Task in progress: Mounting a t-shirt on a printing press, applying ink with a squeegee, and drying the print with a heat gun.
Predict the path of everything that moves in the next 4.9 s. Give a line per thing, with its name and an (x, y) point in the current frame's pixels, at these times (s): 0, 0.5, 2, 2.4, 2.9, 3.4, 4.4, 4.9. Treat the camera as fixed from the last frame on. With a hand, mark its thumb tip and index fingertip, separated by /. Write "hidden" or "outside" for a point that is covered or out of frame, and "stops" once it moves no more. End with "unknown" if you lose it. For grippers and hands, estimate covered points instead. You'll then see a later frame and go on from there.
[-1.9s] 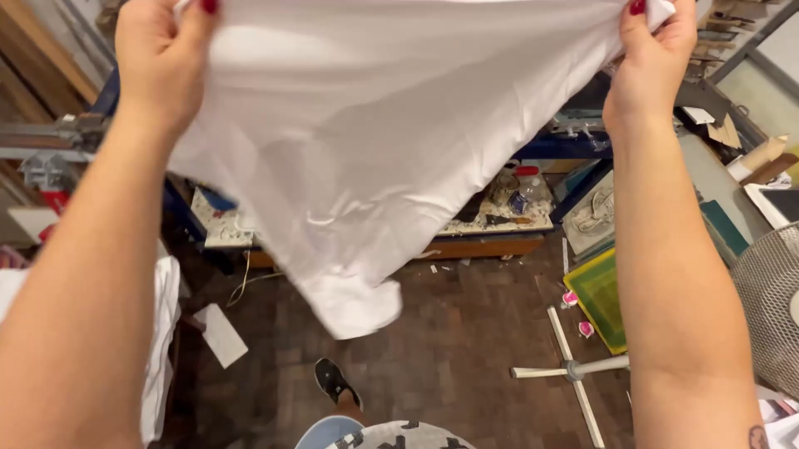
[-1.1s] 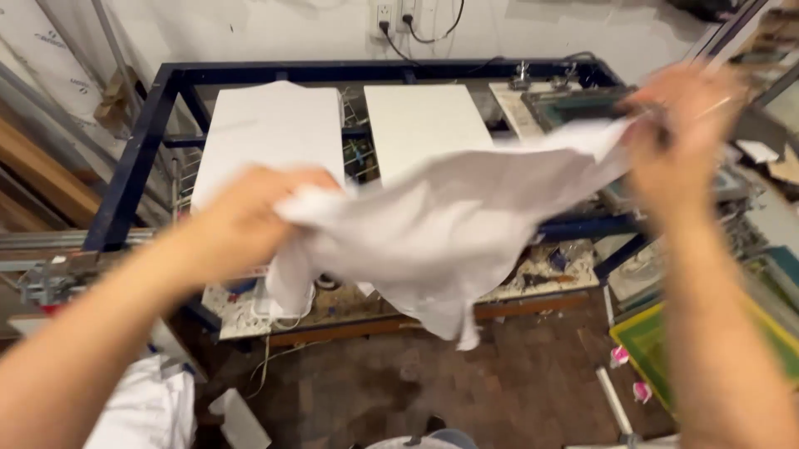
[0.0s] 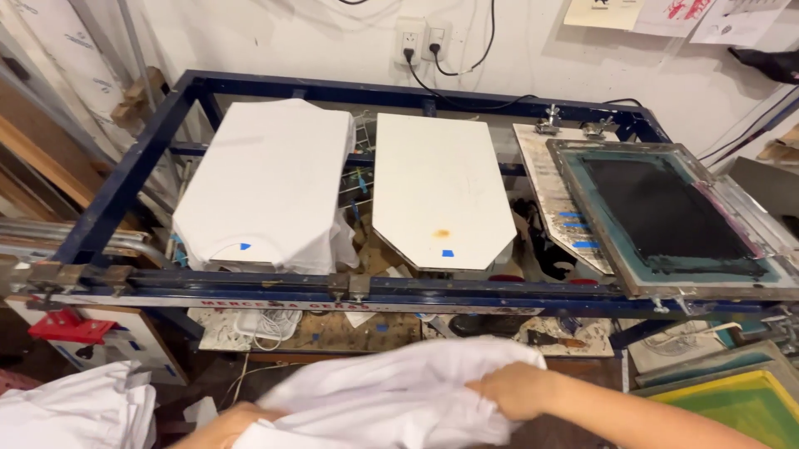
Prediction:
white t-shirt: (381, 399) (379, 333) (435, 260) (429, 255) (432, 243) (431, 186) (428, 213) (428, 203)
left hand: (281, 440)/(305, 435) (257, 319)/(248, 319) (355, 257)/(360, 252) (329, 214)/(330, 207) (351, 186)/(351, 188) (349, 111)/(352, 108) (358, 263)/(362, 280) (344, 262)/(328, 265)
right hand: (506, 398)/(463, 384) (529, 322)/(511, 318) (522, 247)/(510, 247) (521, 229)/(514, 215) (503, 199)/(498, 194) (501, 130)/(500, 128) (513, 280)/(512, 279) (515, 277)/(512, 271)

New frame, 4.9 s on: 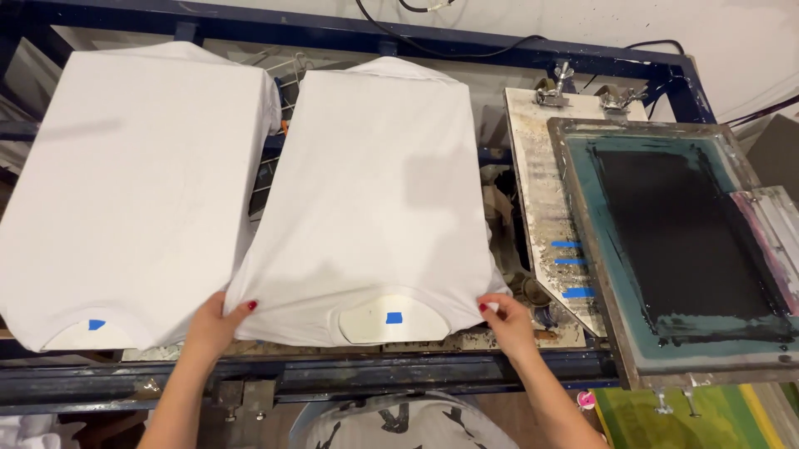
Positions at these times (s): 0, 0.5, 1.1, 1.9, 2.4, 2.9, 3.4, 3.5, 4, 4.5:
white t-shirt: (377, 210) (380, 208) (386, 202) (386, 200) (386, 202) (383, 204) (386, 209) (390, 211) (389, 215) (388, 193)
left hand: (260, 303)/(243, 299) (259, 323)/(241, 316) (340, 319)/(338, 318) (340, 356)/(326, 360) (343, 353)/(333, 360) (322, 313)/(323, 306) (289, 175)/(306, 183) (289, 189)/(300, 196) (292, 197)/(296, 196) (298, 157)/(321, 170)
right hand: (484, 308)/(482, 300) (483, 325)/(479, 321) (431, 322)/(432, 322) (439, 339)/(445, 351) (440, 349)/(453, 361) (485, 271)/(478, 273) (486, 192)/(486, 202) (505, 196)/(512, 202) (480, 204)/(475, 200) (484, 157)/(466, 168)

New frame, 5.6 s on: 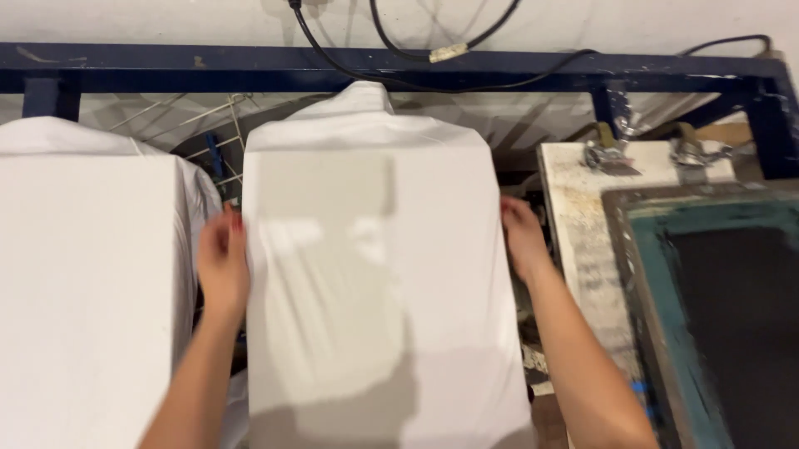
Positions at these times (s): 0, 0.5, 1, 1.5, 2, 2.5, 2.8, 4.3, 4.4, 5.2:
white t-shirt: (381, 293) (379, 319) (384, 330) (387, 354) (384, 340) (373, 302) (379, 309) (383, 318) (379, 308) (383, 337)
left hand: (236, 224)/(239, 222) outside outside outside/(248, 435) (206, 340)/(277, 319) (239, 300)/(238, 309) (266, 303)/(290, 297) outside outside outside
right hand: (499, 203)/(493, 202) (514, 416)/(496, 423) outside/(518, 448) outside (522, 352)/(515, 334) (499, 270)/(496, 274) (499, 269)/(482, 272) outside outside outside

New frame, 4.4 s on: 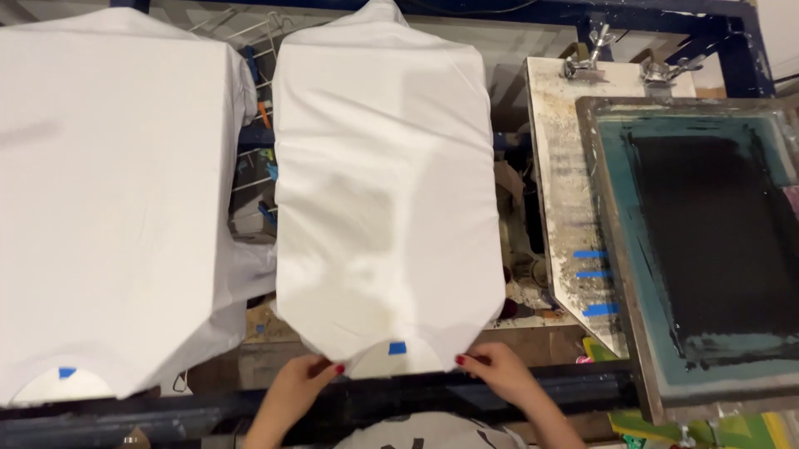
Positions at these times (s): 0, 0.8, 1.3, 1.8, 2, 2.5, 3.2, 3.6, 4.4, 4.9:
white t-shirt: (387, 193) (389, 207) (390, 210) (389, 201) (389, 202) (390, 195) (385, 183) (389, 180) (391, 204) (389, 196)
left hand: (337, 363)/(334, 371) (344, 366)/(328, 392) (289, 330)/(300, 325) (268, 322)/(276, 324) (246, 290)/(245, 294) (258, 159)/(310, 174) (241, 138)/(293, 143) (260, 73)/(295, 88) (282, 204)/(302, 209) (278, 167)/(285, 164)
right hand: (460, 354)/(476, 374) (454, 366)/(473, 382) (475, 344)/(478, 349) (490, 239)/(490, 245) (488, 233)/(497, 218) (500, 168)/(466, 182) (501, 98)/(494, 110) (502, 60)/(503, 66) (487, 201)/(479, 207) (496, 154)/(487, 158)

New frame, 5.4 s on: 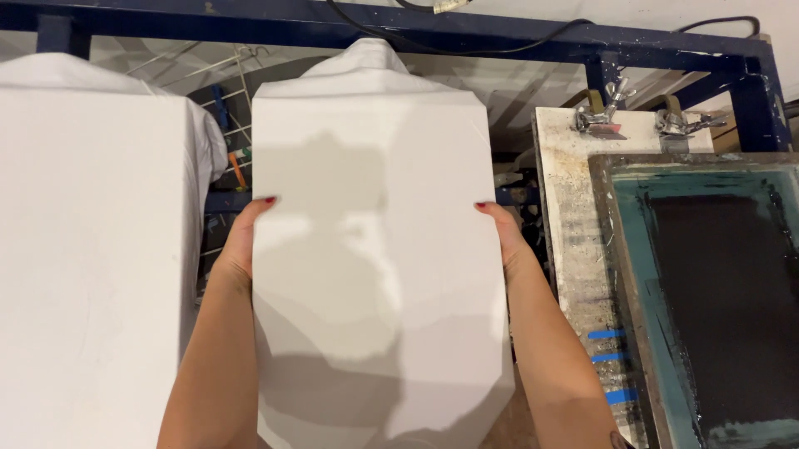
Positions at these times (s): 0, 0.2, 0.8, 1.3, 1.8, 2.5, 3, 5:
white t-shirt: (378, 256) (381, 257) (384, 263) (383, 268) (380, 235) (377, 253) (380, 287) (397, 278)
left hand: (278, 196)/(303, 205) (280, 231)/(295, 244) (302, 301)/(255, 266) outside/(383, 447) (356, 218)/(365, 173) (383, 302)/(363, 257) (374, 422)/(378, 375) outside
right hand: (471, 201)/(458, 210) (478, 227)/(467, 236) (467, 285)/(492, 249) outside/(399, 439) (379, 207)/(365, 158) (445, 234)/(486, 201) outside/(591, 440) unknown

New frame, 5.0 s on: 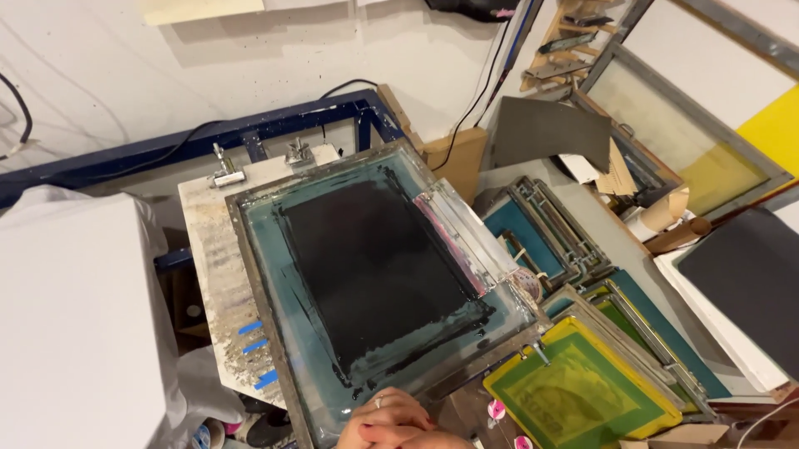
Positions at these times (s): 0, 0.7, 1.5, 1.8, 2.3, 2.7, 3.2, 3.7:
teal printing screen with black ink: (381, 281) (371, 286) (375, 282) (339, 284) outside outside outside outside
metal squeegee: (464, 237) (457, 242) (466, 227) (460, 216) (296, 274) (117, 336) outside outside
left hand: (401, 412)/(427, 432) (286, 380)/(255, 364) (272, 353)/(274, 374) (213, 418)/(221, 415) outside outside outside outside

